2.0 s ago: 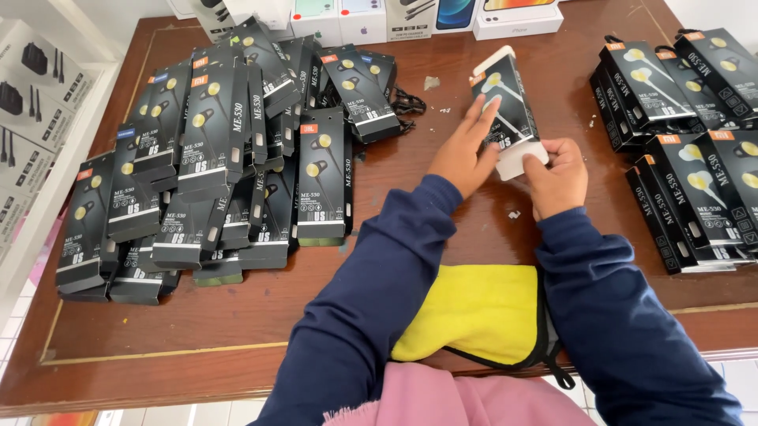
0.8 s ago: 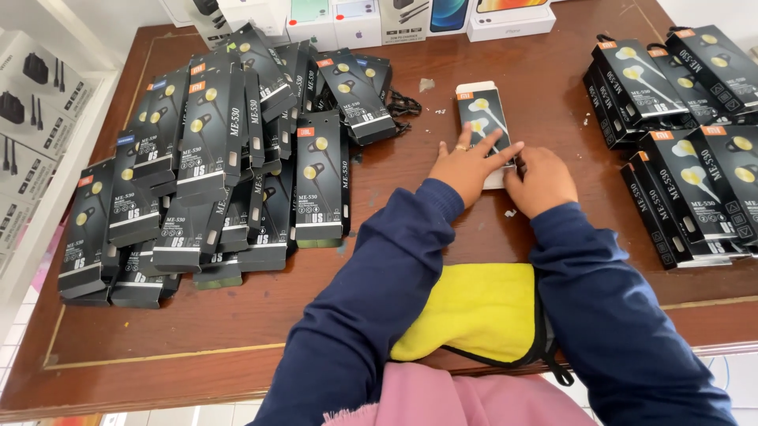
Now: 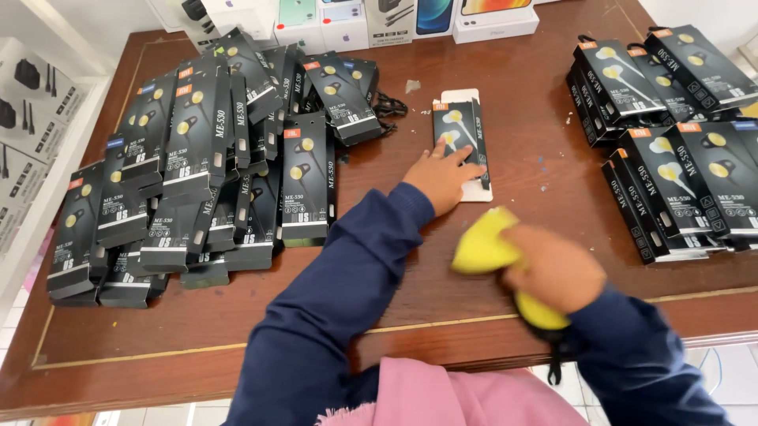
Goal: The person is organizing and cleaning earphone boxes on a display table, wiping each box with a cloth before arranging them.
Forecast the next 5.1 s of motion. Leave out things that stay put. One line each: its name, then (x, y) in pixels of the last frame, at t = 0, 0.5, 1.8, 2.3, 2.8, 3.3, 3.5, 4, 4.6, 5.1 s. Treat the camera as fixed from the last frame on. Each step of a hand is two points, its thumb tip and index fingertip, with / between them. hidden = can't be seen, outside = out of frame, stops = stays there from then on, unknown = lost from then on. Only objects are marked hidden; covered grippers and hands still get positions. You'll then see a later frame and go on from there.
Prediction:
black earphone box with open flaps: (462, 144) (481, 187) (476, 183) (448, 166) (441, 168) (440, 166) (442, 169) (447, 165) (455, 128) (479, 132)
yellow cleaning cloth: (515, 270) (510, 196) (513, 219) (522, 206) (489, 191) (492, 182) (522, 251) (483, 305) stops
left hand: (456, 185)/(478, 172) (468, 234)/(493, 219) (478, 225)/(460, 200) (455, 228)/(464, 185) (449, 227)/(458, 187) (451, 228)/(459, 185) (462, 231)/(460, 186) (454, 206)/(429, 153) (446, 183)/(427, 125) (464, 189)/(468, 161)
right hand: (509, 269)/(503, 233) (500, 180)/(501, 162) (500, 192)/(510, 173) (515, 169)/(529, 167) (470, 166)/(478, 148) (471, 168)/(479, 151) (497, 243)/(490, 214) (451, 294)/(439, 264) (465, 176)/(471, 133) (469, 190)/(475, 139)

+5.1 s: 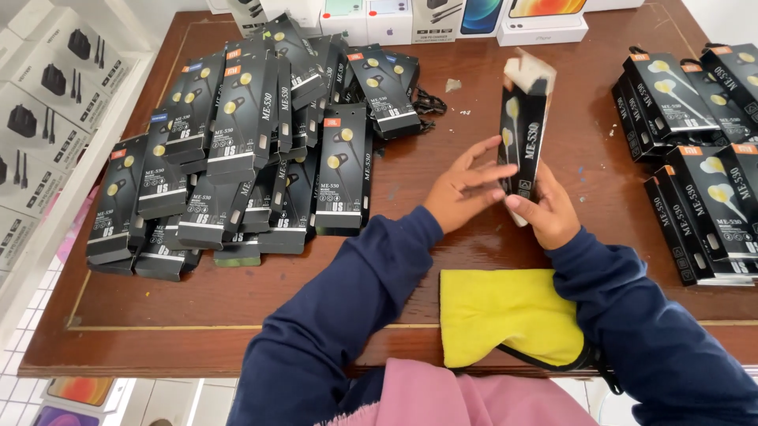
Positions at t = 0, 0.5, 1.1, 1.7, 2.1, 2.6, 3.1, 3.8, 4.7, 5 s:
black earphone box with open flaps: (525, 136) (532, 130) (498, 123) (531, 121) (524, 100) (276, 34) (249, 86) (236, 77) (241, 74) (241, 74)
left hand: (505, 192)/(513, 165) (494, 185)/(491, 148) (484, 172)/(493, 160) (492, 184)/(495, 137) (468, 163)/(473, 120) (261, 88)/(235, 41) (252, 113)/(237, 95) (242, 86)/(227, 64) (519, 168)/(513, 137) (515, 169)/(511, 148)
right hand: (508, 194)/(519, 143) (522, 175)/(529, 150) (507, 193)/(540, 139) (520, 178)/(545, 142) (506, 170)/(532, 124) (294, 92)/(302, 30) (258, 114)/(259, 83) (296, 88)/(303, 59) (513, 175)/(519, 151) (512, 180)/(519, 153)

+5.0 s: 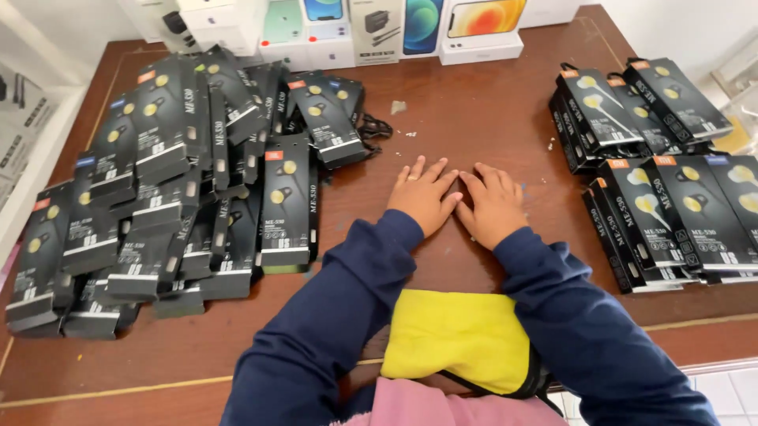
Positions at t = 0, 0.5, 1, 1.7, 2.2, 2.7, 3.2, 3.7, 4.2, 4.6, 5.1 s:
black earphone box with cord handle: (678, 96) (678, 96) (678, 96) (675, 102) (690, 75) (606, 32) (463, 97) (460, 108) (474, 115) (470, 112) (495, 143)
left hand: (459, 195)/(455, 173) (459, 196)/(456, 173) (542, 137)/(532, 121) (678, 141)/(658, 117) (678, 129)/(666, 91) (573, 111)/(553, 67) (441, 147)/(426, 113) (449, 155)/(431, 124) (459, 170)/(432, 118) (462, 157)/(433, 119) (466, 191)/(463, 137)
right hand: (460, 203)/(464, 176) (459, 202)/(463, 176) (544, 142)/(546, 125) (701, 116)/(732, 98) (680, 122)/(730, 85) (614, 102)/(650, 43) (470, 145)/(488, 109) (467, 156)/(486, 120) (454, 157)/(469, 152) (462, 146)/(465, 154) (537, 122)/(549, 99)

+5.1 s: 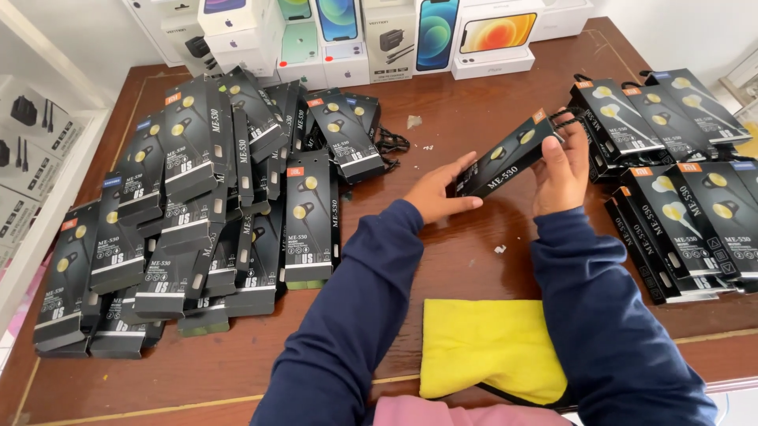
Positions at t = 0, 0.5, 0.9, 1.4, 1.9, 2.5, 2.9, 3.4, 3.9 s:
black earphone box with cord handle: (507, 157) (501, 162) (485, 141) (483, 138) (461, 131) (448, 144) (456, 137) (485, 135) (473, 150)
left hand: (479, 206)/(474, 152) (483, 215)/(481, 159) (486, 202)/(473, 153) (483, 198)/(470, 154) (459, 150)/(465, 159) (420, 143)/(467, 152) (438, 141)/(476, 160) (478, 192)/(460, 133) (451, 178)/(448, 127)
right hand: (548, 137)/(559, 114) (545, 146)/(547, 114) (467, 181)/(477, 145) (464, 186)/(471, 149) (471, 170)/(471, 143) (466, 172)/(467, 144) (459, 176)/(476, 145) (480, 166)/(479, 140) (509, 170)/(505, 139)

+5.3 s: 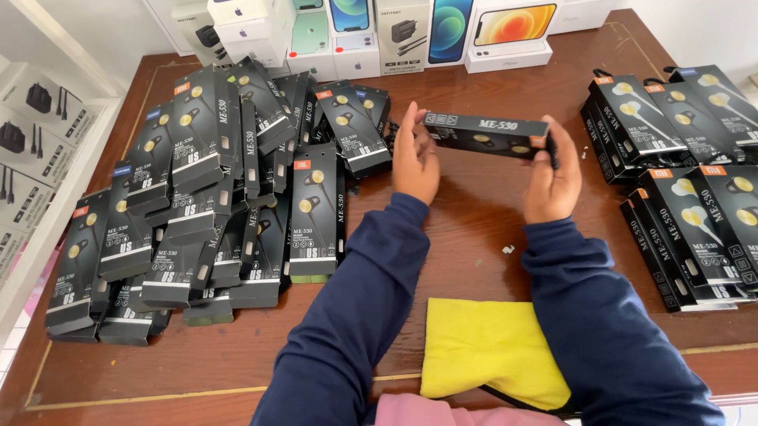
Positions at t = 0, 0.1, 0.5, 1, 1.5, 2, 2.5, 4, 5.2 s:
black earphone box with cord handle: (487, 135) (491, 134) (510, 142) (531, 146) (536, 136) (510, 137) (494, 138) (502, 148) (465, 139)
left hand: (424, 151)/(412, 103) (419, 145)/(420, 110) (452, 151)/(448, 132) (470, 167)/(467, 149) (476, 174)/(472, 157) (479, 165)/(477, 159) (469, 155)/(465, 135) (472, 165)/(468, 140) (491, 173)/(475, 122)
right hand: (548, 155)/(549, 121) (554, 152)/(559, 116) (580, 144)/(568, 123) (565, 137)/(608, 137) (474, 165)/(560, 134) (531, 145)/(501, 143) (522, 157)/(493, 148) (496, 173)/(496, 152) (488, 166)/(508, 172)

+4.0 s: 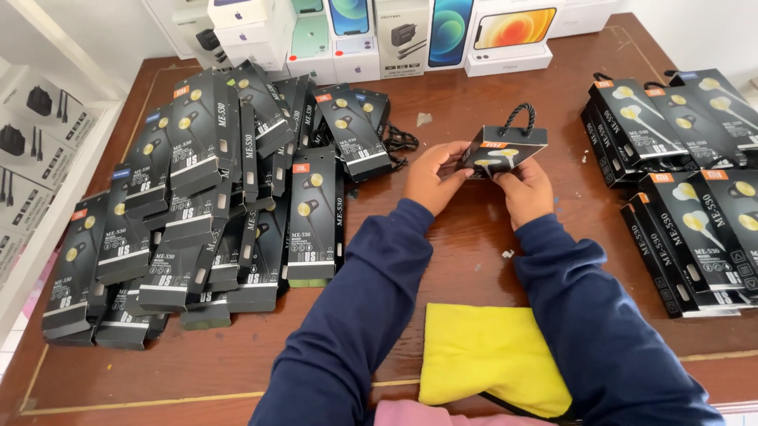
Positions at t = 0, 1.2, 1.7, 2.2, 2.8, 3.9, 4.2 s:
black earphone box with cord handle: (502, 151) (465, 142) (456, 142) stops
left hand: (472, 169)/(468, 143) (491, 177)/(475, 125) (475, 169)/(485, 136) (469, 177)/(490, 146) (485, 184)/(463, 134) (470, 164)/(467, 157) (473, 170)/(472, 164)
right hand: (496, 177)/(496, 155) (487, 169)/(507, 176) (485, 177)/(508, 150) (516, 179)/(521, 149) (509, 164)/(515, 147) (491, 170)/(509, 138) (502, 173)/(528, 132)

